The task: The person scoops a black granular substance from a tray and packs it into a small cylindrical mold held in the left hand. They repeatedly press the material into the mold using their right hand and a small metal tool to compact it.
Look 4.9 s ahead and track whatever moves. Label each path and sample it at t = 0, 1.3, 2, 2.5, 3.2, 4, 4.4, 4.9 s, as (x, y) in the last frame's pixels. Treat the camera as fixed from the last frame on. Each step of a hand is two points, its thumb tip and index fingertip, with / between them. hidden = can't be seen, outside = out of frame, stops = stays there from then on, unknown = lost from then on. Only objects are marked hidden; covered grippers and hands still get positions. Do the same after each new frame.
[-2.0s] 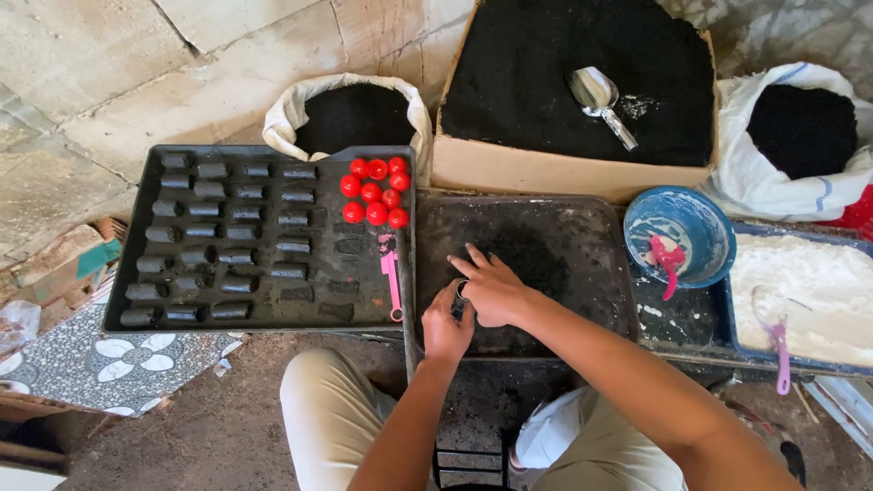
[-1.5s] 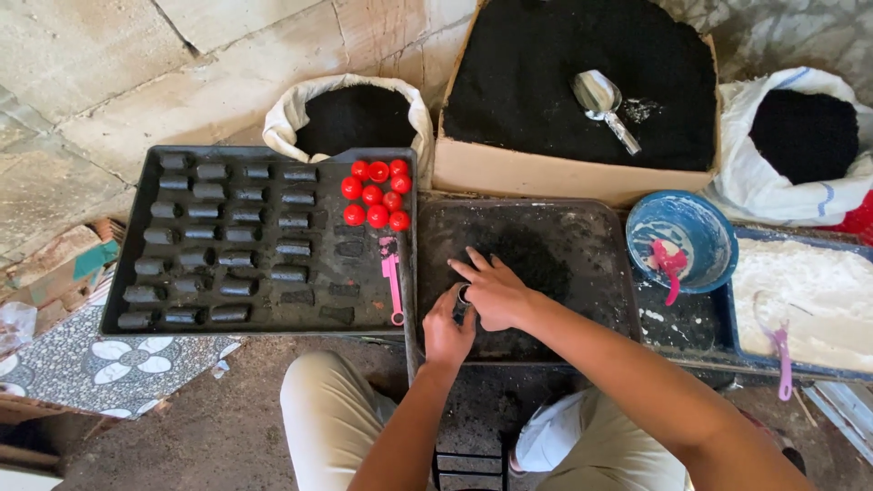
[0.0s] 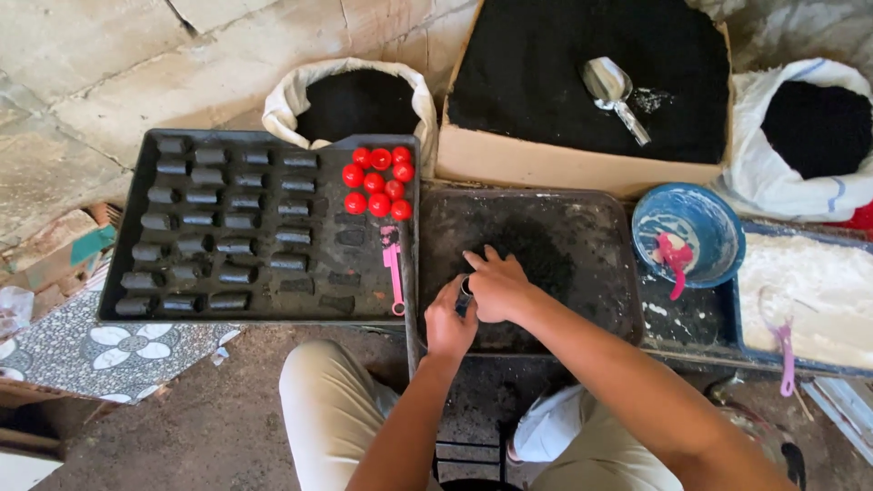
right hand: (484, 304)/(483, 293) (481, 309)/(480, 299) (483, 303)/(482, 293) (482, 307)/(484, 298) (478, 309)/(481, 293) (478, 311)/(480, 298) (528, 268)/(523, 256) (530, 263)/(533, 251)

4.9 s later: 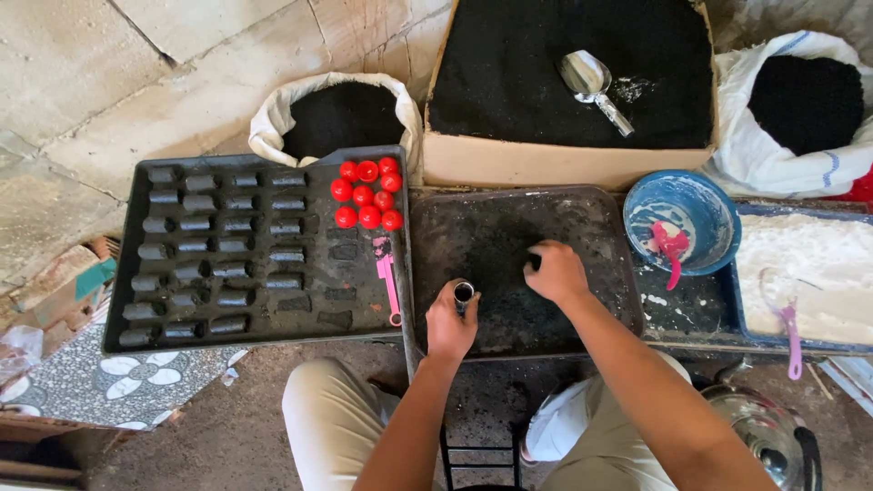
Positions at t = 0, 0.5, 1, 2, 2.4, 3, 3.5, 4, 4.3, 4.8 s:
right hand: (525, 263)/(528, 250) (488, 244)/(483, 237) (489, 244)/(491, 246) (480, 281)/(461, 270) (483, 297)/(467, 297) (481, 310)/(472, 298) (479, 306)/(474, 297) (480, 306)/(478, 301) (480, 308)/(480, 304) (474, 313)/(475, 302)

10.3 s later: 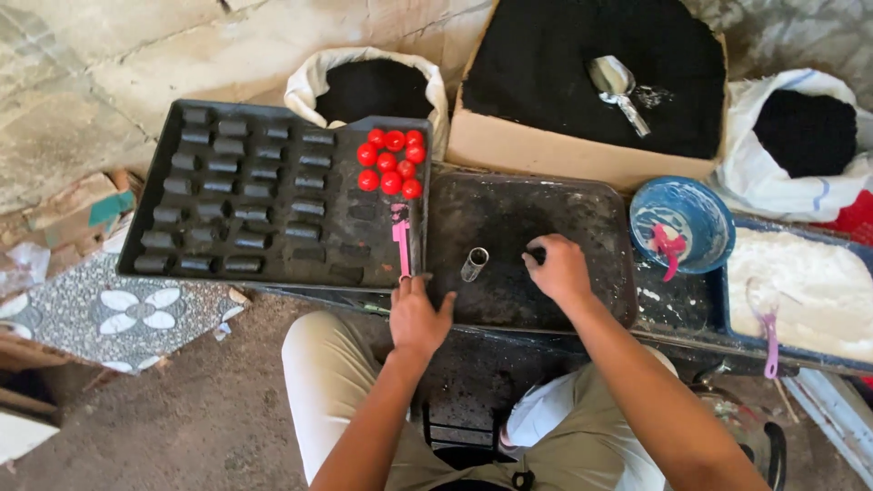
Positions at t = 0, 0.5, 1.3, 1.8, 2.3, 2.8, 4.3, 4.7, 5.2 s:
left hand: (453, 298)/(426, 281) (495, 273)/(466, 241) (494, 267)/(471, 244) stops
right hand: (525, 258)/(529, 247) (501, 234)/(500, 219) (502, 214)/(506, 206) (527, 230)/(532, 222) (533, 219)/(541, 215) (499, 236)/(491, 227) (516, 231)/(514, 219) (519, 247)/(516, 240) (526, 251)/(526, 249)

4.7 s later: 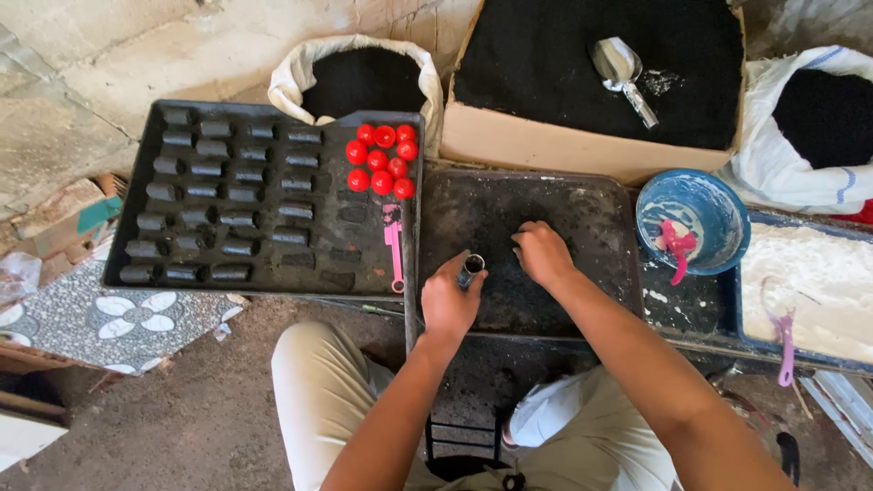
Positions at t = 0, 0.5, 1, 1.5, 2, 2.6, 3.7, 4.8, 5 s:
right hand: (518, 249)/(515, 241) (525, 254)/(525, 251) (513, 234)/(517, 224) (488, 257)/(478, 250) (495, 273)/(480, 268) (493, 287)/(480, 274) (493, 281)/(484, 270) (490, 289)/(481, 274) (488, 288)/(479, 275)

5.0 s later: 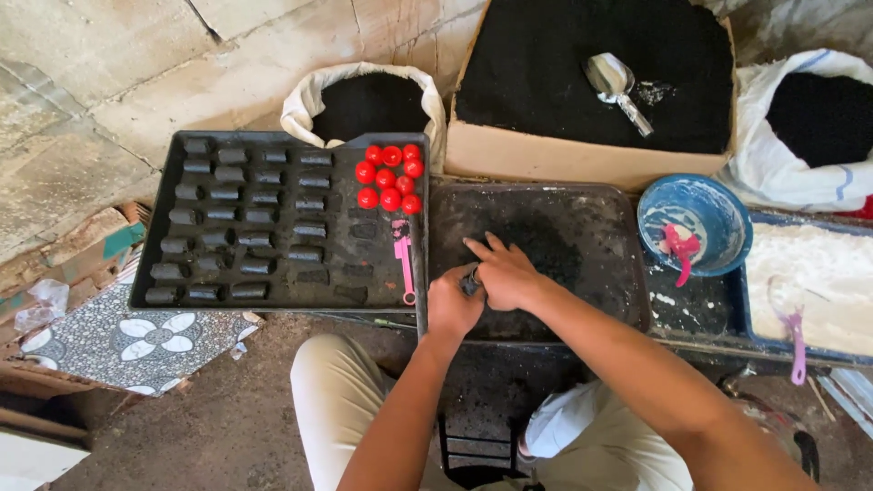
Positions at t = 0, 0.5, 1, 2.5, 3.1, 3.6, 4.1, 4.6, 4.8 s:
long gray metal tamping rod: (420, 288) (420, 288) (420, 288) (412, 308) (448, 238) (532, 207) (516, 224) (493, 236) (500, 232)
left hand: (483, 285)/(474, 269) (484, 284)/(475, 267) (478, 295)/(447, 256) (413, 323)/(396, 334) (440, 294)/(422, 308) (494, 285)/(467, 262) (495, 274)/(481, 267) (484, 285)/(471, 265) (486, 285)/(472, 264)
right hand: (493, 294)/(484, 282) (495, 292)/(486, 279) (499, 287)/(487, 274) (420, 295)/(402, 282) (432, 245)/(431, 235) (509, 215)/(507, 213) (497, 233)/(497, 237) (480, 241)/(479, 246) (481, 237)/(484, 251)

